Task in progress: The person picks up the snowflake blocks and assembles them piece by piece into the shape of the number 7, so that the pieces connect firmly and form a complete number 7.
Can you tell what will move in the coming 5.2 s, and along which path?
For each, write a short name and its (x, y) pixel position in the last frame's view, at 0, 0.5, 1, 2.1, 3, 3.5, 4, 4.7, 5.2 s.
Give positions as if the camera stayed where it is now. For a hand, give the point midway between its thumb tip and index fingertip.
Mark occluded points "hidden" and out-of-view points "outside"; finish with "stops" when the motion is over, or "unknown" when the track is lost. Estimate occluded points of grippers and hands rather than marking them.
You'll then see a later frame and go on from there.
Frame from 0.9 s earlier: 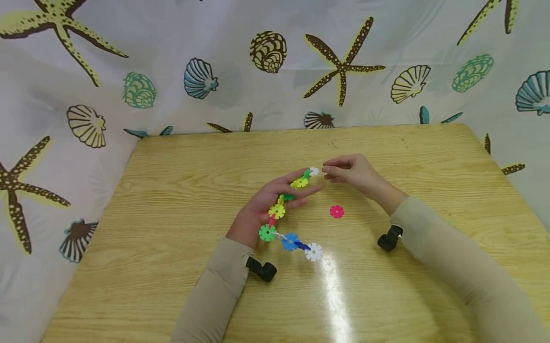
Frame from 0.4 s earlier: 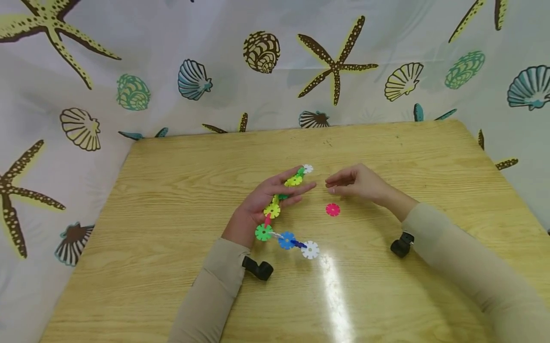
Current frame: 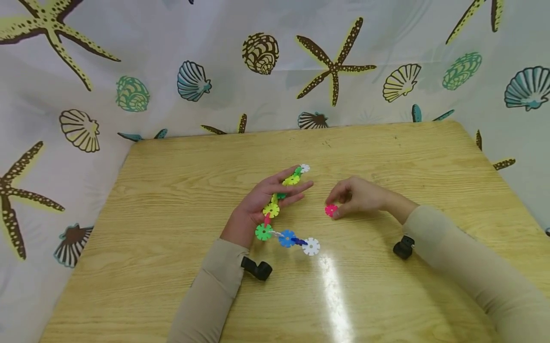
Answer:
pink snowflake block: (331, 210) (330, 210) (331, 202) (326, 182) (318, 167) (317, 166) (320, 172) stops
left hand: (282, 175) (281, 175) (281, 175) (282, 175) (283, 177) (283, 178) (286, 182) (287, 186) (288, 188)
right hand: (310, 206) (310, 206) (311, 197) (308, 177) (302, 165) (300, 164) (301, 170) (301, 174) (303, 176)

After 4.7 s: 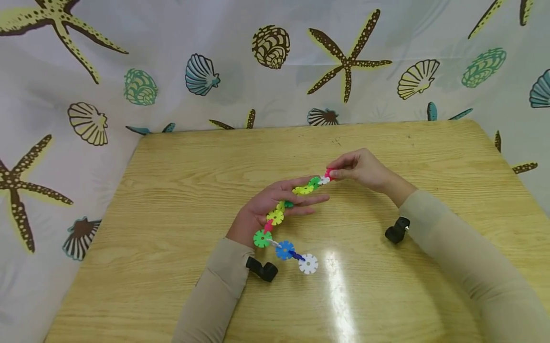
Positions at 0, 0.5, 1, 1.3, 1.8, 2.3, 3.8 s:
multicolored snowflake block chain: (276, 217) (275, 218) (290, 203) (292, 193) (297, 189) (299, 174) (343, 175)
pink snowflake block: (330, 173) (332, 175) (347, 173) (355, 171) (366, 175) (367, 188) (351, 222)
left hand: (295, 185) (297, 187) (308, 181) (312, 178) (313, 178) (312, 177) (327, 186)
right hand: (310, 172) (312, 175) (326, 172) (333, 169) (344, 172) (344, 183) (329, 219)

